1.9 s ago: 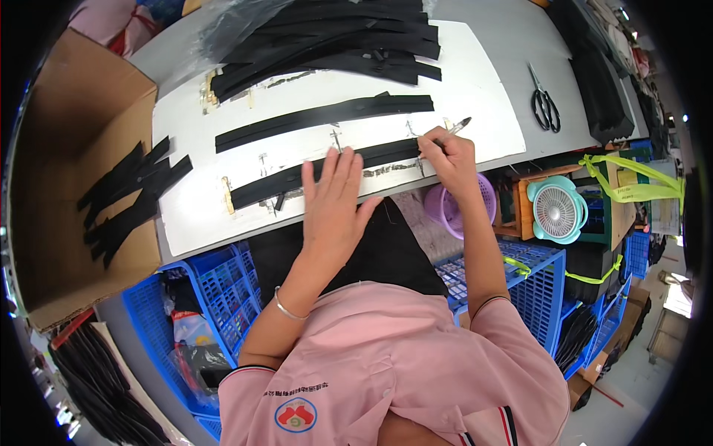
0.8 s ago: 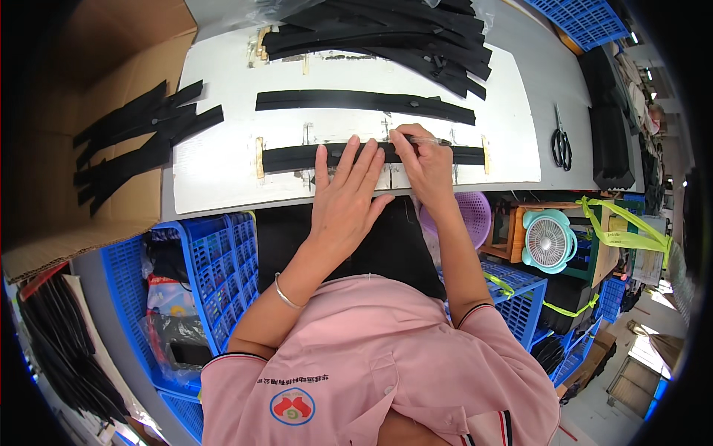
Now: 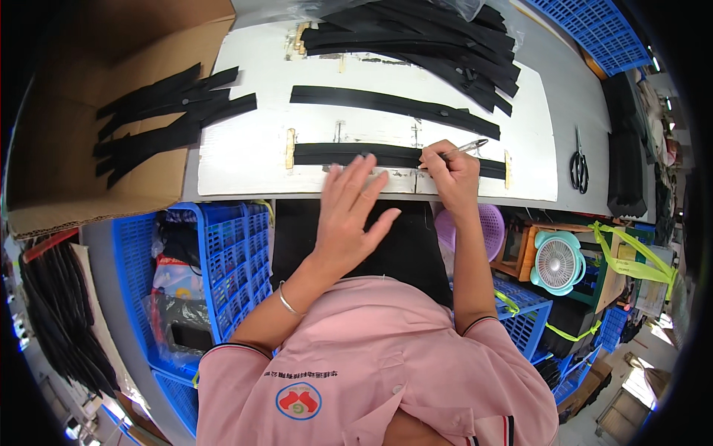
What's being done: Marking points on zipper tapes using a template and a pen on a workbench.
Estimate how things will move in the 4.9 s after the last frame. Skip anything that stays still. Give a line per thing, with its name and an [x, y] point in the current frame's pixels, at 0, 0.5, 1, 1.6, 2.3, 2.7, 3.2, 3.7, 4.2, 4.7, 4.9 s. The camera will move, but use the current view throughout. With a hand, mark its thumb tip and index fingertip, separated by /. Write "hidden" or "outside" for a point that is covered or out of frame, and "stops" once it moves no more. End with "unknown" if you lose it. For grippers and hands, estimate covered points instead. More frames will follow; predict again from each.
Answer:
marking pen: [457, 152] [464, 152] [406, 134] [373, 132] [391, 150] [417, 189] [449, 168] [466, 206] [469, 216] [498, 211] [494, 209]
black zipper tape: [401, 156] [402, 156] [401, 158] [402, 159] [402, 158] [406, 144] [432, 106] stops
black zipper tape: hidden hidden hidden hidden hidden [165, 137] [177, 127] [298, 139] [379, 152] [404, 154] [399, 153]
left hand: [390, 213]/[387, 175] [353, 191]/[335, 152] [355, 190]/[336, 152] [355, 192]/[335, 151] [351, 190]/[329, 151] [248, 117]/[240, 97] [241, 103]/[239, 93] [379, 146]/[383, 136] [365, 180]/[365, 146] [344, 186]/[331, 149] [347, 185]/[332, 149]
right hand: [424, 151]/[420, 155] [429, 151]/[425, 157] [362, 134]/[364, 136] [342, 137]/[347, 134] [346, 157]/[345, 152] [406, 173]/[402, 143] [437, 143]/[443, 117] [453, 178]/[468, 156] [456, 194]/[474, 169] [488, 189]/[500, 169] [486, 177]/[491, 156]

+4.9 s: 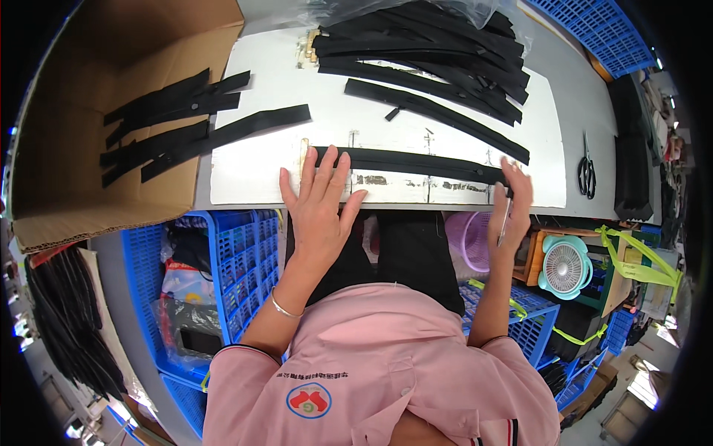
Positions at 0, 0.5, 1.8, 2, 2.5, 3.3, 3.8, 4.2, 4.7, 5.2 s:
marking pen: [505, 217] [411, 143] [449, 150] [477, 154] [461, 151] [450, 158] [525, 168] [507, 166] [506, 172] [526, 182]
left hand: [360, 194]/[345, 158] [365, 192]/[348, 158] [360, 193]/[346, 157] [358, 192]/[345, 157] [380, 189]/[373, 155] [414, 170]/[415, 163] [415, 168]/[415, 163] [473, 178]/[475, 170] [473, 178]/[474, 171] [407, 162]/[405, 138]
right hand: [497, 185]/[502, 164] [370, 142]/[366, 140] [416, 149]/[409, 154] [445, 145]/[439, 148] [432, 144]/[433, 149] [427, 159]/[426, 165] [502, 155]/[494, 156] [490, 156]/[486, 159] [490, 164]/[485, 169] [499, 164]/[496, 158]

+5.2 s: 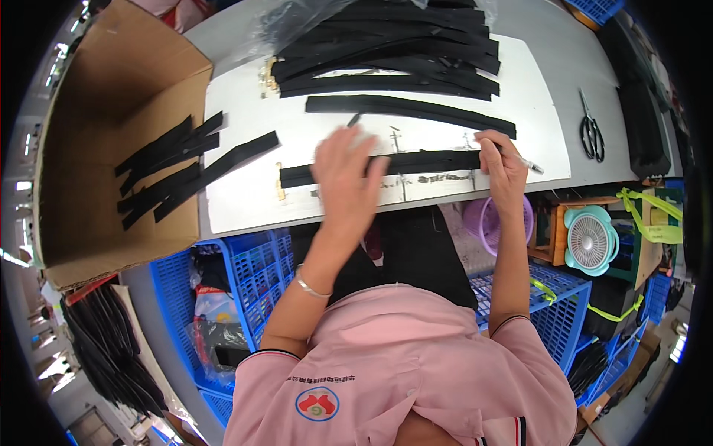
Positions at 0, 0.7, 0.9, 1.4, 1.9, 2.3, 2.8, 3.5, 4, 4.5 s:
marking pen: [515, 157] [479, 132] [467, 183] [493, 196] [501, 152] [495, 151] [497, 155] [500, 151] [436, 145] [435, 153]
black zipper tape: [414, 108] [396, 103] stops
black zipper tape: [212, 171] [287, 186] [342, 178] [401, 167] [401, 166] [397, 168] [394, 170] [388, 169] stops
left hand: [380, 163]/[372, 141] [346, 163]/[341, 141] [414, 171]/[415, 147] [432, 193]/[440, 164] [435, 194]/[441, 165] [438, 194]/[442, 166] [437, 193]/[442, 165] [397, 202]/[392, 170] [403, 202]/[396, 170] [403, 201]/[396, 170]
right hand: [480, 144]/[477, 139] [454, 109]/[467, 93] [450, 156]/[458, 143] [482, 179]/[492, 159] [474, 145]/[470, 145] [470, 145]/[471, 151] [470, 153]/[470, 161] [464, 145]/[457, 150] [403, 149]/[407, 152] [406, 159]/[408, 163]

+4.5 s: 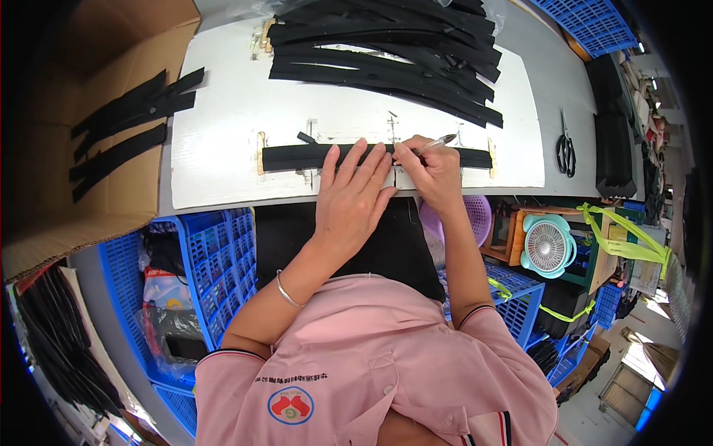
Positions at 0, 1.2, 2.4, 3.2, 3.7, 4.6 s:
marking pen: [429, 146] [452, 140] [355, 138] [407, 197] [428, 137] [460, 202]
black zipper tape: [379, 155] [381, 154] [386, 156] [396, 149] [403, 89] [403, 94]
black zipper tape: [116, 155] [116, 155] [116, 155] [116, 155] [120, 160] [382, 158]
left hand: [389, 190]/[388, 157] [327, 193]/[302, 156] [333, 188]/[309, 153] [197, 145]/[188, 116] [149, 138]/[147, 133] [409, 188]/[420, 159]
right hand: [400, 147]/[398, 152] [416, 139]/[409, 145] [316, 153]/[321, 154] [396, 175]/[392, 147] [408, 112]/[409, 87] [446, 184]/[464, 160]

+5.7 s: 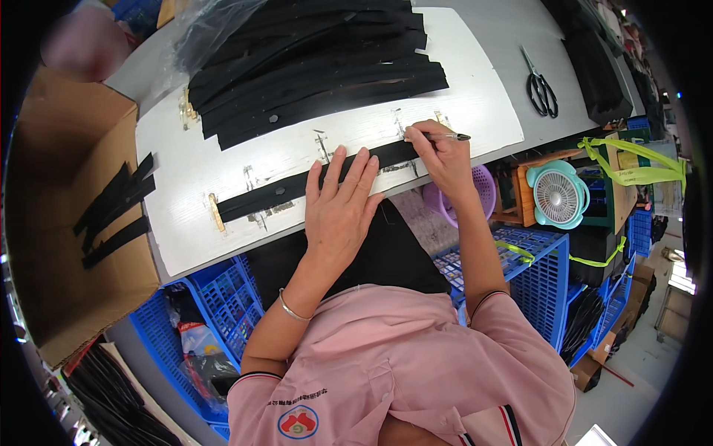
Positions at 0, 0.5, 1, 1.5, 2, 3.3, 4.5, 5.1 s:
marking pen: [440, 137] [443, 141] [445, 140] [457, 134] [378, 143] [387, 149] [394, 145] [398, 142]
right hand: [410, 132]/[408, 132] [409, 139]/[411, 147] [412, 139]/[411, 147] [422, 136]/[418, 146] [339, 148]/[341, 151] [348, 156]/[348, 164] [356, 150]/[352, 161] [366, 143]/[359, 153]

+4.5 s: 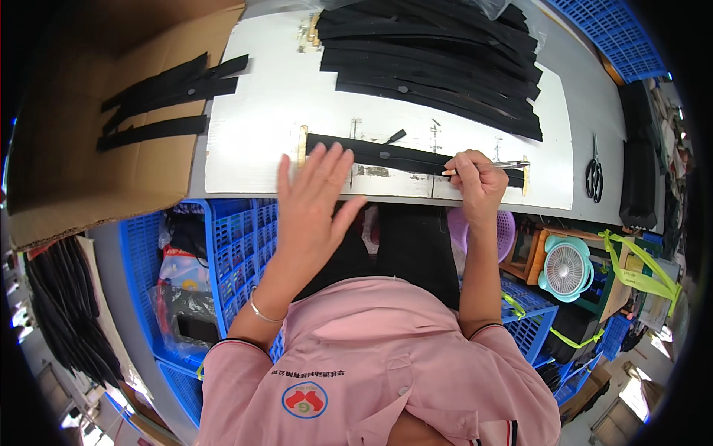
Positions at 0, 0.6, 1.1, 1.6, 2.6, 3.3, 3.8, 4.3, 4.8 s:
marking pen: [490, 167] [494, 166] [463, 154] [402, 128] [386, 147] [449, 146] [466, 210] [493, 220] [515, 214]
black zipper tape: [418, 161] [422, 162] [420, 161] [421, 163] [422, 162] [432, 102] [434, 107] stops
black zipper tape: [169, 97] [169, 97] [169, 97] [169, 97] [169, 97] [170, 99] [302, 126] [420, 154] [426, 157]
left hand: [351, 197]/[347, 153] [366, 209]/[349, 158] [365, 206]/[350, 159] [367, 205]/[351, 161] [367, 204]/[346, 157] [205, 102]/[207, 84] [366, 146]/[368, 131] [417, 194]/[421, 150] [365, 196]/[350, 151]
right hand: [458, 156]/[447, 162] [467, 154]/[456, 158] [419, 142]/[413, 147] [361, 132]/[365, 137] [352, 153]/[359, 157] [432, 124]/[425, 101] [454, 173]/[464, 152] [483, 195]/[497, 174] [506, 190]/[511, 172]

